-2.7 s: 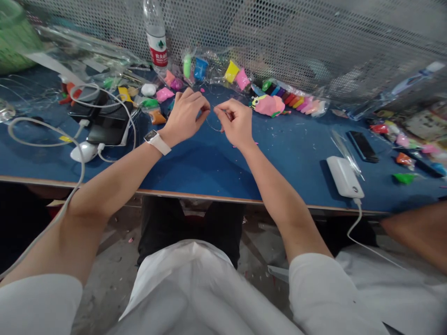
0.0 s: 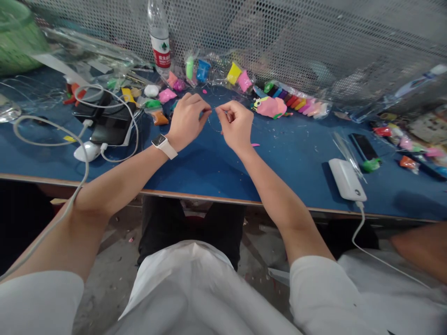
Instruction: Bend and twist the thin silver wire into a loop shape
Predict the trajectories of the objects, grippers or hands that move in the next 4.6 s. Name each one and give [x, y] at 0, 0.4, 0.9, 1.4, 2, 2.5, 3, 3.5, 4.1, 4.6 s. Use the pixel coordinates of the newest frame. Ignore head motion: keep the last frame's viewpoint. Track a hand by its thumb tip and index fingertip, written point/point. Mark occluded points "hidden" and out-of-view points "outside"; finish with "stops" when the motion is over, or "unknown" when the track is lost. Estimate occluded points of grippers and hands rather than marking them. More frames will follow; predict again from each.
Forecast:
left hand: [211, 109]/[209, 115] [210, 117]/[209, 119] [213, 121]/[212, 123] [205, 120]/[206, 123] [204, 116]/[207, 120] [206, 116]/[208, 118] [205, 112]/[211, 116] [209, 104]/[211, 108] [217, 109]/[210, 120] [224, 111]/[212, 128]
right hand: [216, 105]/[217, 116] [215, 109]/[218, 118] [219, 109]/[220, 118] [212, 107]/[216, 119] [215, 109]/[215, 118] [215, 104]/[216, 117] [217, 106]/[217, 116] [226, 101]/[222, 108] [217, 109]/[214, 111] [219, 109]/[215, 111]

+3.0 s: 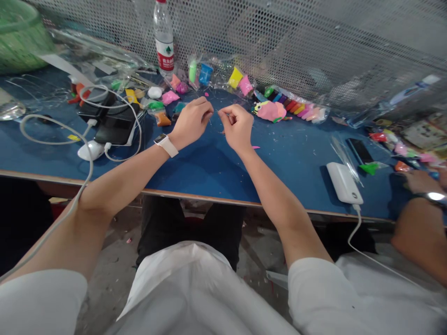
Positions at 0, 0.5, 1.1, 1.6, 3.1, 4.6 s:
left hand: [207, 115]/[213, 118] [212, 106]/[214, 111] [220, 112]/[212, 122] [226, 114]/[214, 130] [222, 113]/[213, 128] [226, 113]/[216, 129]
right hand: [220, 108]/[219, 118] [228, 104]/[224, 111] [219, 112]/[216, 114] [221, 112]/[217, 114] [221, 110]/[217, 110] [224, 108]/[218, 110]

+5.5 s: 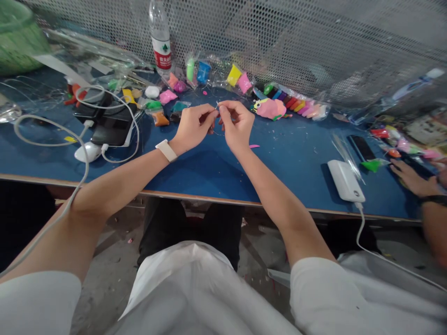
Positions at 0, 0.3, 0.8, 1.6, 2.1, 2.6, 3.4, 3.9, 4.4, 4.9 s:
thin silver wire: [219, 122] [218, 122] [218, 122] [218, 109] [220, 107] [219, 105] [217, 112] [213, 117] [214, 118] [215, 123]
left hand: [222, 109]/[214, 126] [223, 111]/[215, 127] [221, 111]/[215, 126] [214, 102]/[212, 113] [216, 103]/[215, 113] [214, 98]/[216, 107] [216, 98]/[217, 112] [213, 95]/[212, 114] [208, 101]/[209, 116] [213, 105]/[209, 118]
right hand: [222, 107]/[216, 106] [222, 106]/[216, 107] [222, 104]/[217, 108] [224, 104]/[222, 106] [234, 97]/[228, 99] [233, 99]/[228, 104] [229, 100]/[222, 106] [224, 100]/[219, 119] [226, 95]/[222, 119] [221, 103]/[223, 117]

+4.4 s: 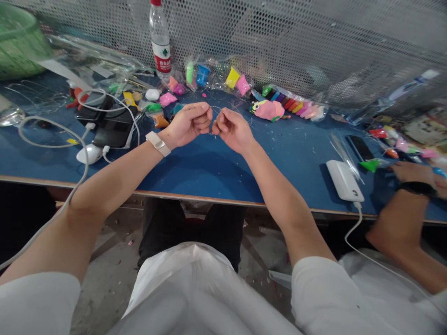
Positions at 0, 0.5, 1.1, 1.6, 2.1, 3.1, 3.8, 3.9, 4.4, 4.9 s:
thin silver wire: [214, 119] [214, 124] [213, 128] [213, 128] [214, 129] [213, 123] [205, 106] [205, 106] [204, 106] [209, 110]
left hand: [207, 103]/[209, 118] [212, 107]/[208, 119] [216, 109]/[210, 126] [212, 106]/[209, 122] [213, 110]/[212, 122] [211, 99]/[207, 117] [188, 81]/[195, 103] [189, 80]/[196, 104] [192, 78]/[199, 104] [205, 86]/[206, 110]
right hand: [225, 97]/[222, 121] [220, 105]/[222, 118] [219, 100]/[218, 122] [218, 101]/[219, 121] [216, 110]/[219, 123] [220, 99]/[216, 118] [210, 119]/[207, 121] [209, 120]/[207, 121] [207, 119]/[208, 127] [213, 123]/[212, 128]

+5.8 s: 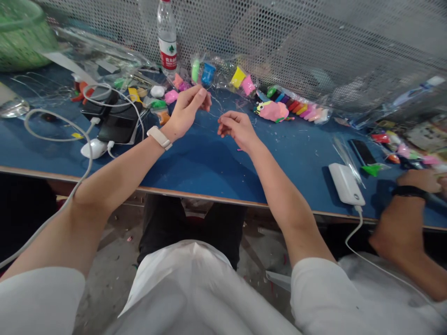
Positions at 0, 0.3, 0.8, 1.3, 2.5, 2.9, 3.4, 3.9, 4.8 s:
thin silver wire: [214, 108] [216, 134] [216, 140] [216, 140] [215, 139] [210, 141] [210, 140] [219, 132] [217, 132]
left hand: [211, 88]/[209, 108] [212, 137]/[209, 138] [215, 143]/[225, 140] [216, 143]/[225, 141] [216, 143]/[223, 139] [208, 144]/[215, 131] [207, 148]/[211, 134] [217, 127]/[215, 128] [215, 131]/[212, 130]
right hand: [219, 119]/[219, 124] [225, 134]/[224, 137] [227, 139]/[223, 140] [227, 139]/[224, 139] [224, 139]/[224, 139] [225, 140]/[224, 140] [219, 138]/[221, 139] [219, 118]/[225, 118] [218, 128]/[222, 118]

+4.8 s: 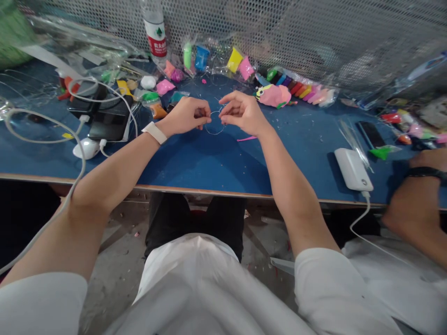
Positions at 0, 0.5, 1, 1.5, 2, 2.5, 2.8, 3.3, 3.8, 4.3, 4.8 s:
thin silver wire: [214, 123] [214, 123] [221, 126] [227, 127] stops
left hand: [212, 122]/[209, 121] [210, 123]/[205, 123] [215, 130]/[220, 130] [215, 139]/[221, 133] [215, 135]/[222, 135] [212, 134]/[222, 135] [212, 134]/[224, 134] [210, 130]/[222, 133] [209, 129]/[222, 133] [211, 131]/[224, 132] [210, 132]/[225, 130]
right hand: [215, 119]/[218, 107] [220, 124]/[220, 125] [219, 123]/[220, 124] [217, 124]/[222, 120] [218, 123]/[223, 120] [219, 123]/[227, 120] stops

